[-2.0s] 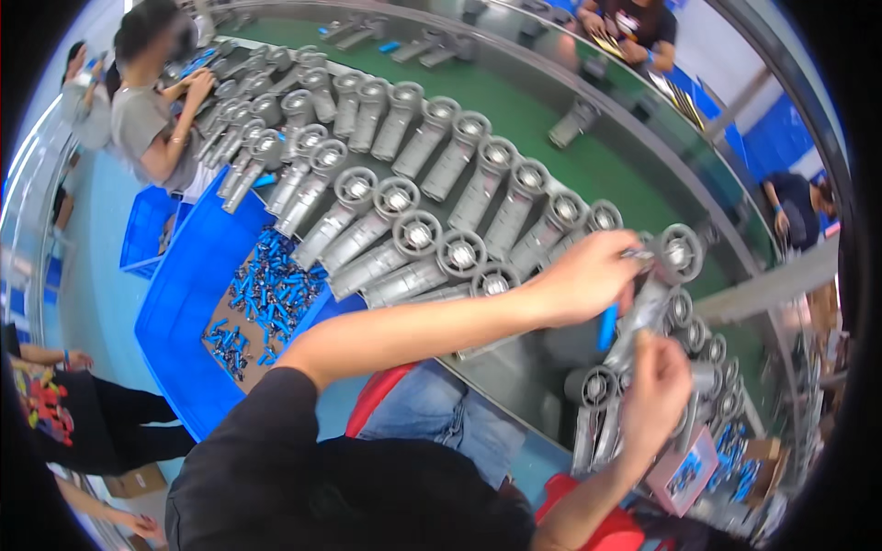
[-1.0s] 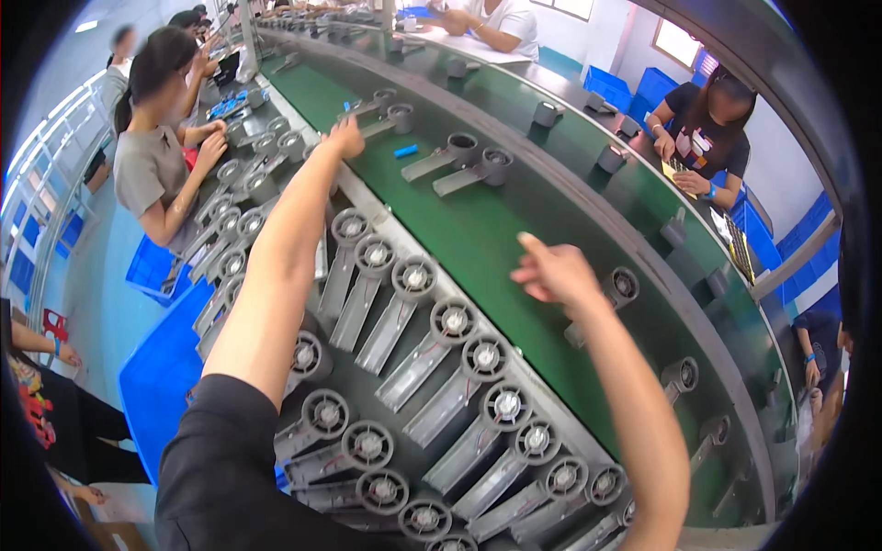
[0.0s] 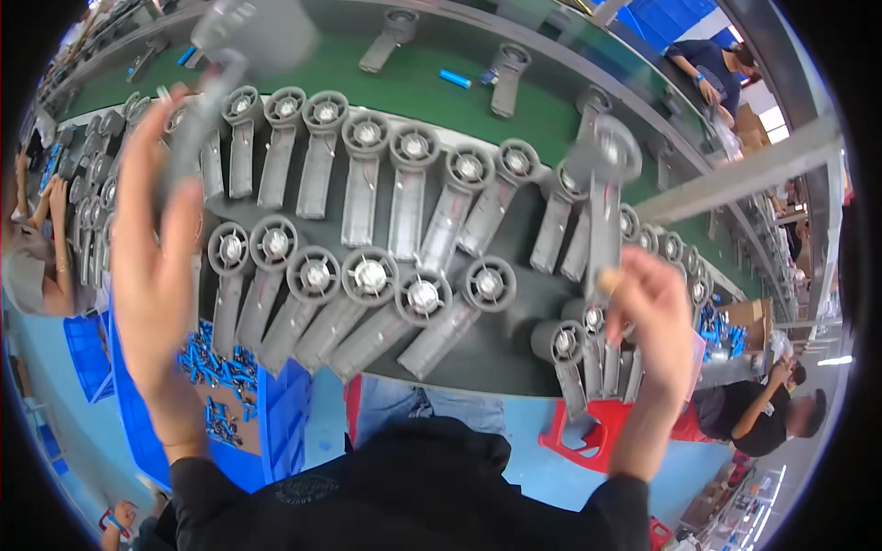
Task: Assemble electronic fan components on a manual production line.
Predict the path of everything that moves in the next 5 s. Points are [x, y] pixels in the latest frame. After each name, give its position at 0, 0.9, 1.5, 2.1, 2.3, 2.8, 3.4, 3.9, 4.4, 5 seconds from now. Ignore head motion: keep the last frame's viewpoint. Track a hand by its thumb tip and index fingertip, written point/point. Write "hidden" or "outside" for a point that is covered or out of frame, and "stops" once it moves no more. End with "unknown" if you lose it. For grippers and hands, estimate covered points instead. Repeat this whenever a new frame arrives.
grey fan housing: [225, 72] [509, 368] [498, 363] stops
grey fan housing: [606, 200] [541, 334] stops
blue battery with circuit board: hidden hidden [718, 354] [740, 366] [732, 370] [625, 378] [398, 397] [461, 370] [465, 366] [460, 403]
left hand: [184, 188]/[175, 107] [464, 408]/[470, 371] [448, 400]/[457, 371] [450, 390]/[459, 374] [455, 389]/[463, 374] [550, 375]/[561, 355] [486, 383]/[493, 376] [485, 367]/[484, 360] [464, 374]/[474, 348] [470, 378]/[487, 352]
right hand: [604, 276]/[595, 271] [686, 364]/[689, 356] [718, 360]/[726, 351] [735, 363]/[735, 364] [736, 371]/[732, 367] [612, 376]/[631, 368] [513, 384]/[520, 371] [493, 369]/[503, 357] [496, 360]/[497, 351] [489, 365]/[493, 355]

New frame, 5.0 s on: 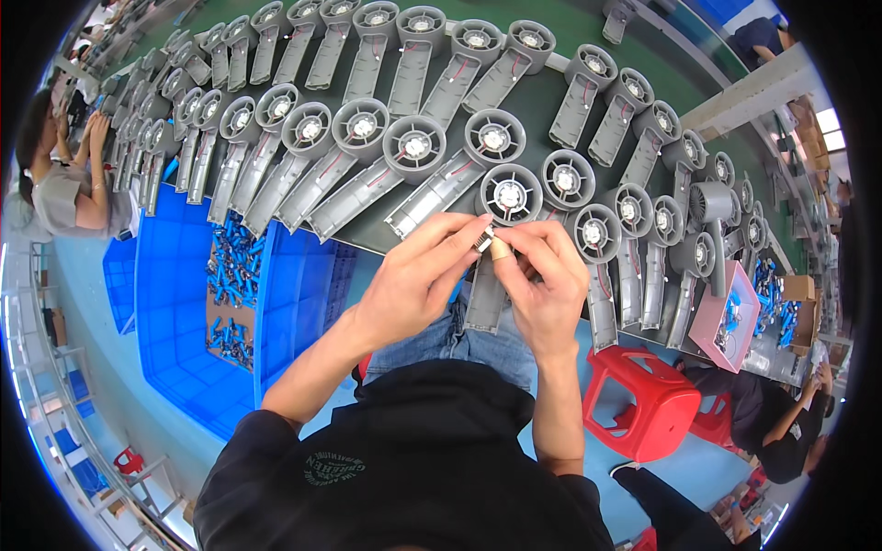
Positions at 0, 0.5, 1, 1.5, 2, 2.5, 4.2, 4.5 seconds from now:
grey fan housing: [498, 237] [498, 237] [498, 237] [498, 237] [498, 237] [496, 238] outside outside
blue battery with circuit board: [456, 288] [458, 283] [456, 279] [460, 280] [458, 283] [459, 276] outside hidden
left hand: [470, 257]/[490, 219] [465, 255]/[491, 221] [463, 253]/[487, 216] [468, 253]/[489, 216] [468, 255]/[493, 224] [468, 250]/[493, 214] [193, 4]/outside [182, 18]/[194, 0]
right hand: [497, 246]/[501, 232] [496, 245]/[506, 236] [504, 257]/[514, 251] [499, 244]/[506, 233] [498, 243]/[508, 234] [485, 317]/[494, 327] [691, 145]/[681, 150] [767, 309]/[761, 316]

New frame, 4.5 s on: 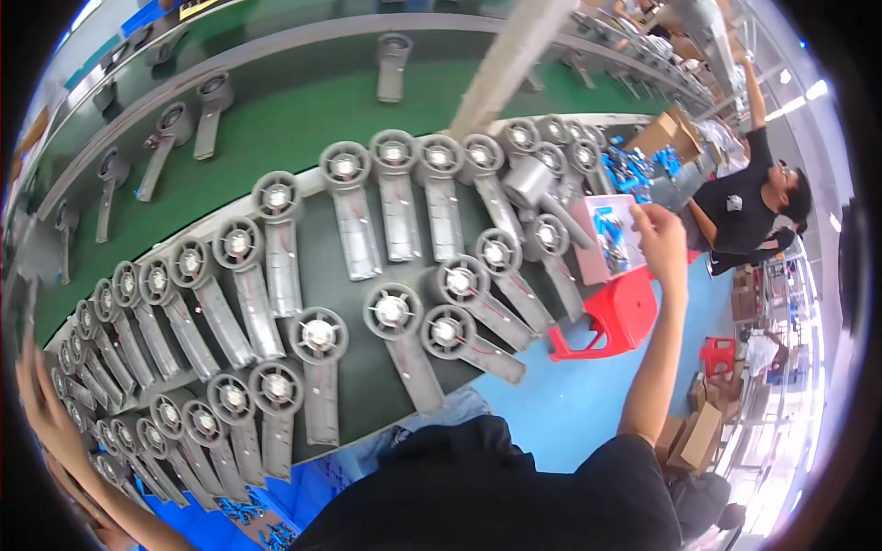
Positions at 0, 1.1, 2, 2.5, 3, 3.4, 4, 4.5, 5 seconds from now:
grey fan housing: [34, 273] [388, 383] [382, 432] stops
blue battery with circuit board: hidden [642, 306] [379, 411] [373, 402] [366, 393] [386, 418] [372, 389] [373, 389] [366, 393]
left hand: [51, 394]/[41, 366] [415, 421]/[390, 402] [389, 417]/[382, 407] [384, 403]/[377, 400] [368, 412]/[359, 394] [374, 416]/[358, 393] [365, 411]/[359, 393] [365, 417]/[365, 393] [361, 416]/[356, 391]
right hand: [636, 211]/[636, 215] [645, 293]/[637, 272] [403, 372]/[409, 367] [395, 386]/[382, 380] [387, 390]/[381, 386] [382, 392]/[380, 387] [383, 391]/[382, 387] [381, 387]/[381, 385] [409, 414]/[421, 408]

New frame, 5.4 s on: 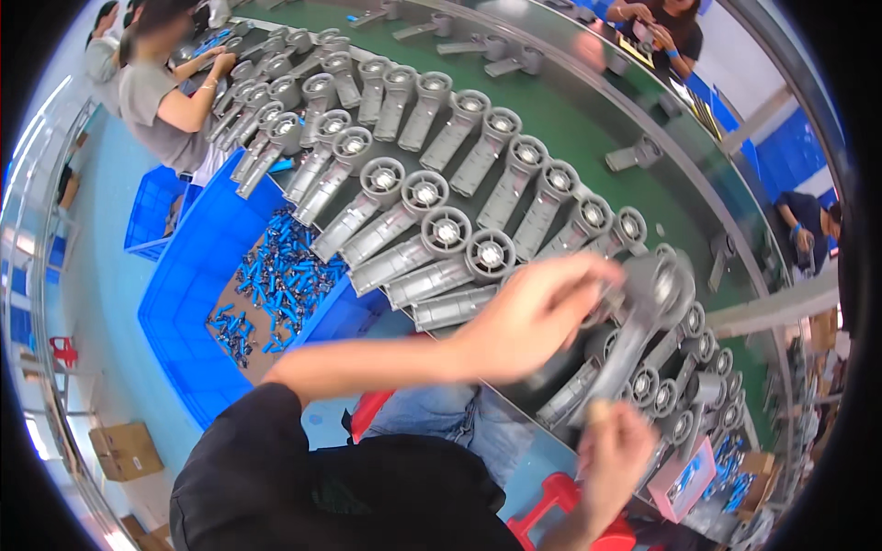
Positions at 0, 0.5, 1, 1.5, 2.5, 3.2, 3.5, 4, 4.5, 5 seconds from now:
grey fan housing: [637, 328] [582, 104] [562, 93] [562, 93] [562, 93] [562, 93] [562, 93] hidden hidden hidden
blue battery with circuit board: [534, 246] [532, 101] [532, 101] [532, 101] [532, 101] [532, 101] [532, 101] hidden hidden hidden
grey fan housing: [425, 28] [425, 28] [414, 21] outside [538, 365] [564, 382] stops
grey fan housing: [633, 156] [633, 156] [637, 158] [638, 150] [622, 138] [622, 138] [622, 138] hidden hidden hidden
blue battery with circuit board: hidden hidden hidden hidden [685, 465] [740, 453] [669, 404] [595, 398] [525, 387] [534, 371]
left hand: [593, 287]/[615, 278] [538, 63]/[535, 64] [385, 43]/[379, 35] [395, 22]/[399, 1] [486, 421]/[520, 396] [558, 435]/[578, 424] [589, 445]/[617, 418] [529, 386]/[548, 382] [540, 389]/[546, 383] [522, 383]/[542, 358]
right hand: [601, 391]/[589, 414] [582, 136]/[581, 154] [607, 162]/[617, 162] [636, 180]/[640, 173] [686, 475]/[695, 468] [723, 463]/[727, 453] [653, 420]/[647, 408] [567, 419]/[570, 413] [554, 395]/[562, 386] [550, 384]/[556, 376]

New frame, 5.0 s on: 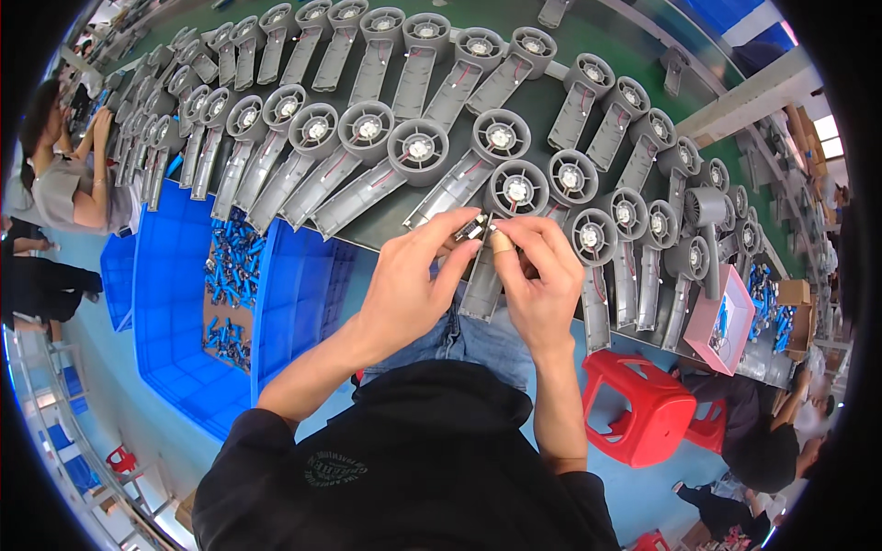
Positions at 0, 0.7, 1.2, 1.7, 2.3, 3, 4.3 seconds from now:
grey fan housing: [500, 227] [500, 227] [500, 227] [500, 227] [500, 227] [500, 227] outside
blue battery with circuit board: [471, 229] [485, 231] [480, 234] [478, 232] [476, 233] [476, 231] outside
left hand: [465, 248]/[473, 211] [459, 247]/[484, 209] [461, 249]/[482, 215] [452, 246]/[482, 215] [453, 247]/[481, 217] [455, 237]/[482, 212] outside
right hand: [500, 238]/[501, 225] [498, 237]/[501, 225] [495, 235]/[502, 229] [493, 234]/[502, 229] [490, 232]/[500, 226] [494, 230]/[503, 223] outside/[413, 5]

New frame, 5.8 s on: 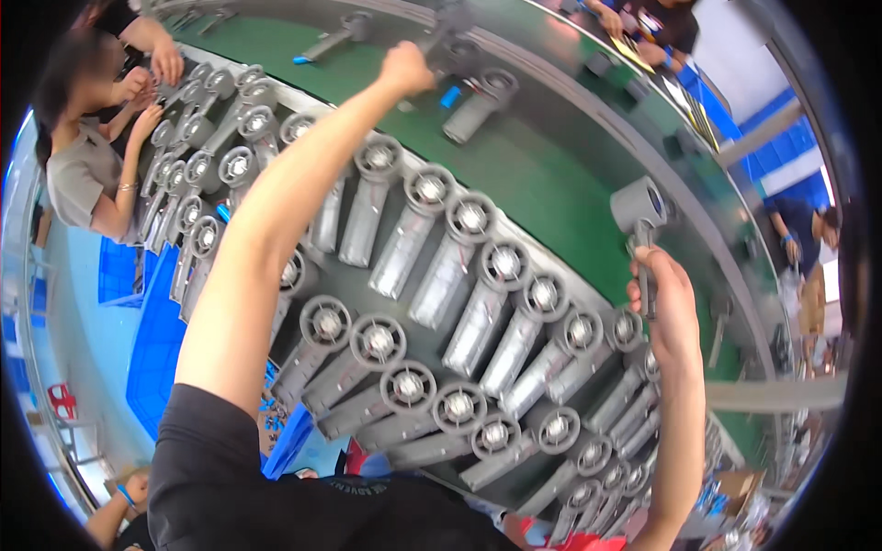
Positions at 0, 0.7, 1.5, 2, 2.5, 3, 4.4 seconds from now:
grey fan housing: [642, 231] [631, 389] [616, 384] [587, 398] stops
grey fan housing: [441, 30] [211, 107] [167, 138] hidden hidden hidden hidden
grey fan housing: [448, 63] [286, 148] [145, 164] [143, 196] [145, 247] [463, 476] [528, 519]
blue battery with circuit board: hidden hidden hidden hidden hidden [646, 518] [544, 529]
left hand: [435, 81]/[404, 56] [258, 198]/[220, 178] [167, 181]/[154, 170] [148, 161]/[145, 138] [161, 328]/[162, 286] [440, 499]/[424, 499] [511, 525]/[521, 509]
right hand: [642, 250]/[636, 245] [610, 398]/[644, 382] [616, 397]/[630, 393] [585, 465]/[595, 451] [671, 516]/[671, 516] [642, 517]/[642, 516] [586, 526]/[593, 511]

